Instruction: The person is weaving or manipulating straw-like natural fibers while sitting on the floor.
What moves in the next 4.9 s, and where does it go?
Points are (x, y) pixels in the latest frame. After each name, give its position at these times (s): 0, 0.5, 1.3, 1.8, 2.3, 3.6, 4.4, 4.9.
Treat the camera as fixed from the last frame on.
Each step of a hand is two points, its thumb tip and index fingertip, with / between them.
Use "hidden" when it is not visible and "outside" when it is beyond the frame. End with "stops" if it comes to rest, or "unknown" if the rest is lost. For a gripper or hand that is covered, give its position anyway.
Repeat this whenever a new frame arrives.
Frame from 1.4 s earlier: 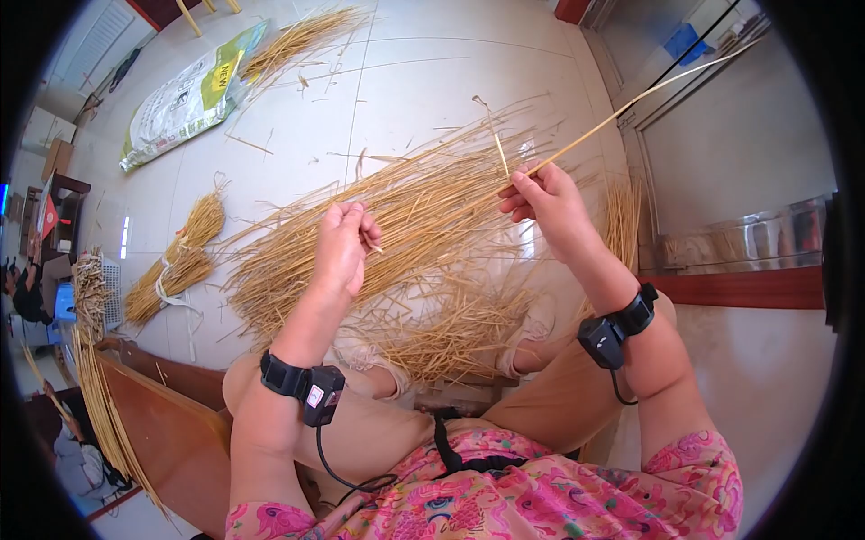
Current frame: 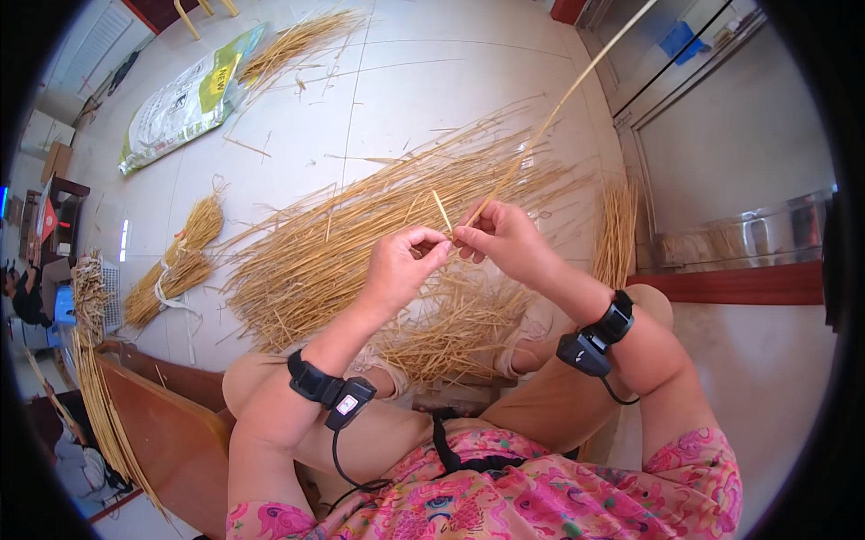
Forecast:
long straw stalk: (557, 111) (600, 110) (554, 115) (608, 126) (606, 109) (590, 156) (589, 166) (574, 118)
left hand: (447, 248)/(448, 245) (415, 227)/(418, 233) (443, 247)/(448, 250) (404, 225)/(405, 229) (447, 254)/(438, 242) (416, 225)/(417, 214) (416, 230)/(419, 220) (382, 207)/(384, 198)
right hand: (458, 229)/(463, 233) (455, 228)/(456, 231) (460, 233)/(458, 232) (461, 225)/(460, 225) (459, 236)/(461, 233) (483, 191)/(466, 197) (470, 205)/(453, 205) (563, 128)/(548, 124)

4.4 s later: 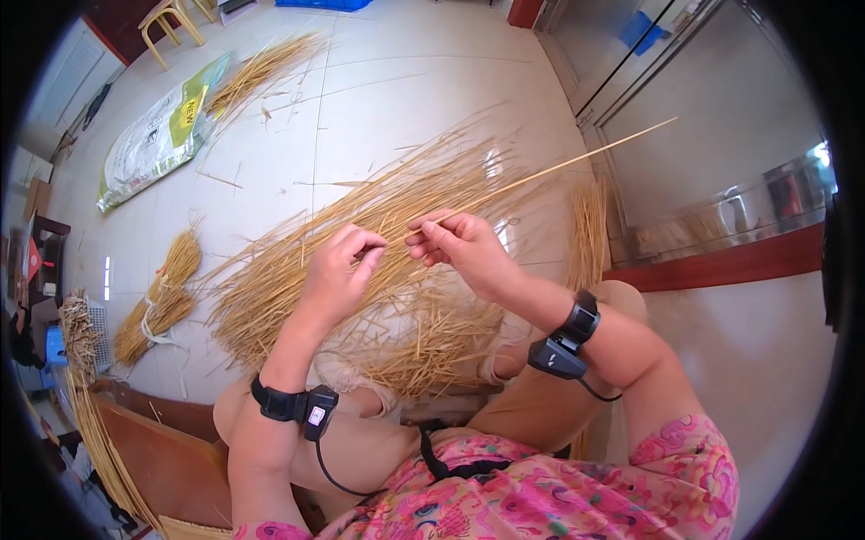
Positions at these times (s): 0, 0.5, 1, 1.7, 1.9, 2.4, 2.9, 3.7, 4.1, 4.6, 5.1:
long straw stalk: (541, 173) (521, 127) (507, 66) (644, 85) (601, 138) hidden hidden hidden hidden hidden hidden
long straw stalk: hidden hidden hidden hidden hidden hidden hidden (316, 250) (258, 266) (266, 106) (517, 135)
left hand: (377, 253)/(379, 244) (343, 234)/(345, 225) (411, 193)/(413, 173) (324, 302)/(321, 296) (333, 307)/(331, 302) (343, 304)/(340, 302) (328, 283)/(326, 277) (298, 265)/(298, 263) (262, 271)/(260, 267) (173, 231)/(173, 226) (401, 264)/(389, 228)
right hand: (427, 225)/(411, 226) (511, 140)/(496, 137) (379, 240)/(377, 244) (643, 194)/(647, 203) (622, 304)/(622, 298) (610, 400)/(614, 387) (593, 185)/(584, 185) (436, 245)/(439, 241) (422, 287)/(425, 280) (423, 284)/(423, 275) (464, 173)/(455, 184)

